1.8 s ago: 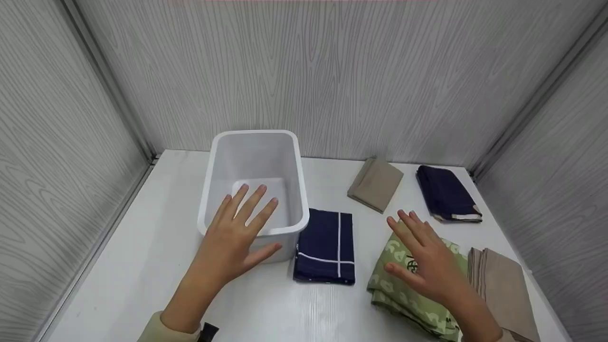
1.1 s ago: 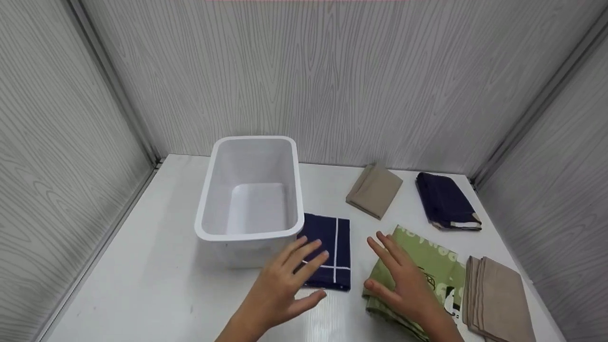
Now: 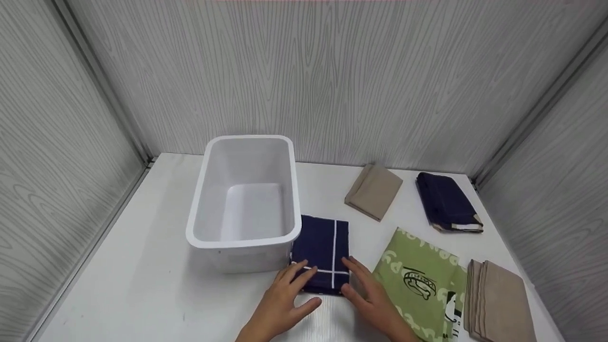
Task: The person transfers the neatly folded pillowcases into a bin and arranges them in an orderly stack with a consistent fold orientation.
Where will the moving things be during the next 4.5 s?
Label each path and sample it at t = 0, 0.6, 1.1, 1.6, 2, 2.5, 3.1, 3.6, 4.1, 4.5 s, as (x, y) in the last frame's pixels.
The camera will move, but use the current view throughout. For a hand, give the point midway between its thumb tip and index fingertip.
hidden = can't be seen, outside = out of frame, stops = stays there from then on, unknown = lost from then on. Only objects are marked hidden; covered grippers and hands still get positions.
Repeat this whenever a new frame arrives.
navy pillowcase with white stripes: (320, 254) (320, 254) (323, 257) (328, 265) (331, 270) (333, 275) (337, 277) (345, 270) (355, 264) (355, 259)
left hand: (315, 278) (301, 266) (294, 262) (300, 259) (301, 251) (303, 249) (310, 255) (318, 250) (326, 245) (328, 240)
right hand: (340, 266) (356, 250) (362, 248) (363, 246) (361, 248) (359, 252) (357, 257) (367, 253) (377, 247) (380, 241)

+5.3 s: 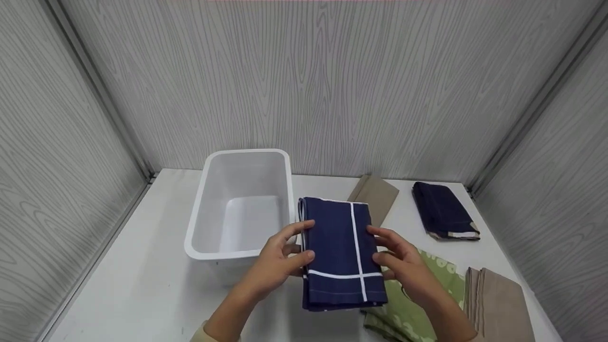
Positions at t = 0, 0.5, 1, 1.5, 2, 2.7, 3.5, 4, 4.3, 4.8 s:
navy pillowcase with white stripes: (341, 252) (327, 245) (317, 237) (304, 229) (293, 225) (284, 221) (271, 210) (266, 207) (265, 208) (258, 204)
left hand: (310, 233) (295, 226) (284, 218) (271, 211) (260, 207) (252, 202) (241, 190) (239, 188) (238, 190) (233, 185)
right hand: (366, 236) (353, 227) (344, 220) (330, 210) (320, 206) (311, 204) (297, 196) (290, 193) (289, 193) (284, 193)

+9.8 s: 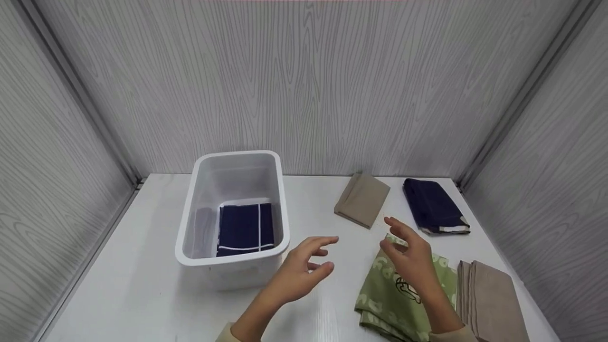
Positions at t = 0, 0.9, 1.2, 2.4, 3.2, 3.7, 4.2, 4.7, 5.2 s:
green patterned pillowcase: (404, 289) (404, 289) (404, 289) (405, 289) (382, 286) (360, 278) (351, 274) (349, 272) (356, 277)
left hand: (333, 245) (348, 276) (351, 279) (361, 280) (346, 282) (328, 275) (319, 268) stops
right hand: (379, 225) (416, 262) (427, 273) (435, 288) (406, 278) (380, 262) (369, 266) (367, 299) (380, 276)

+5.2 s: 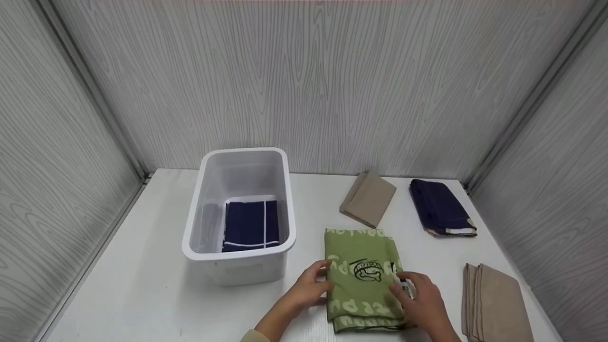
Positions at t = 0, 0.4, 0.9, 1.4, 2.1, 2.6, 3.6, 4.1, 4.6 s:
green patterned pillowcase: (365, 276) (366, 277) (364, 276) (363, 277) (362, 281) (366, 277) (375, 253) (372, 241) (346, 229)
left hand: (328, 268) (326, 263) (324, 264) (324, 265) (323, 263) (326, 260) (333, 240) (328, 228) (303, 216)
right hand: (385, 276) (393, 263) (381, 271) (380, 267) (380, 271) (386, 264) (395, 239) (393, 227) (370, 215)

